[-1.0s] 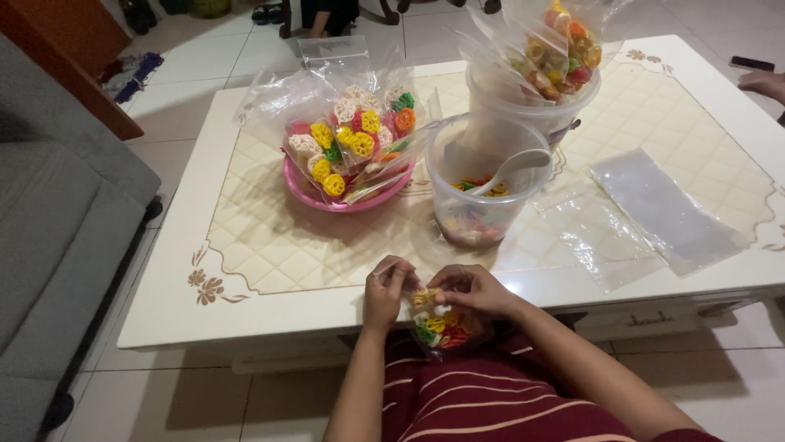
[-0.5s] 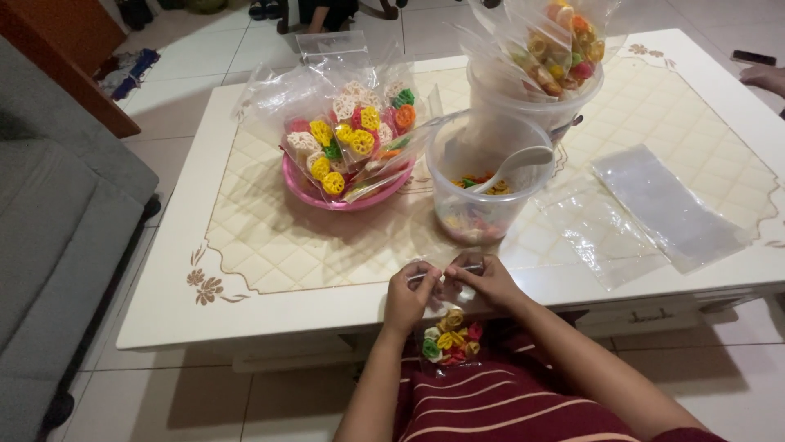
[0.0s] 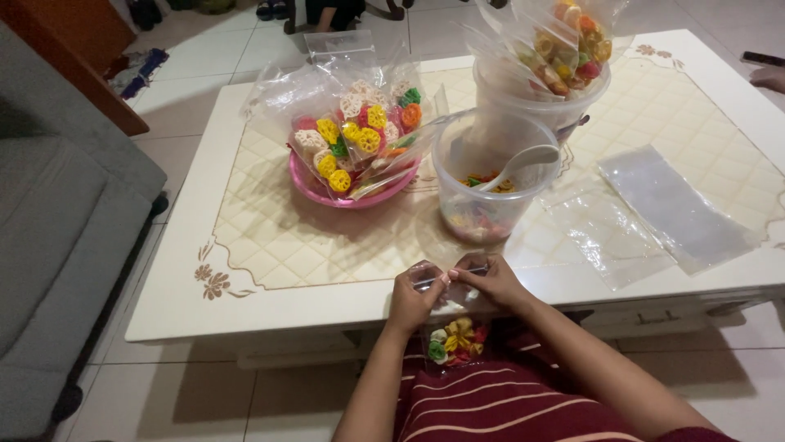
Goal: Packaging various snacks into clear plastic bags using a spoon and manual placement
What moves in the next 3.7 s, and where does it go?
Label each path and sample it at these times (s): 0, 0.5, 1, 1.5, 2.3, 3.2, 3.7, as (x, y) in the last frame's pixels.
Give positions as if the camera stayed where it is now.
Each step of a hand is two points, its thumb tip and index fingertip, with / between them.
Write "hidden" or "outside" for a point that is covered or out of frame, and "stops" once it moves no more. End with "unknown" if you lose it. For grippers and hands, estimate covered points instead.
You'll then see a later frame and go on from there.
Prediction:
clear zip bag of colorful snacks: (455, 330) (452, 327) (451, 327) (451, 327) (453, 322) (706, 23) (625, 15)
left hand: (449, 275)/(446, 280) (426, 267)/(428, 276) (422, 268)/(424, 278) (416, 269)/(429, 280) (385, 260)/(416, 263) (397, 257)/(420, 263) (398, 254)/(421, 260)
right hand: (447, 273)/(451, 275) (454, 260)/(451, 268) (455, 264)/(445, 272) (466, 261)/(448, 277) (479, 345)/(464, 322) (687, 54)/(754, 14) (609, 43)/(626, 30)

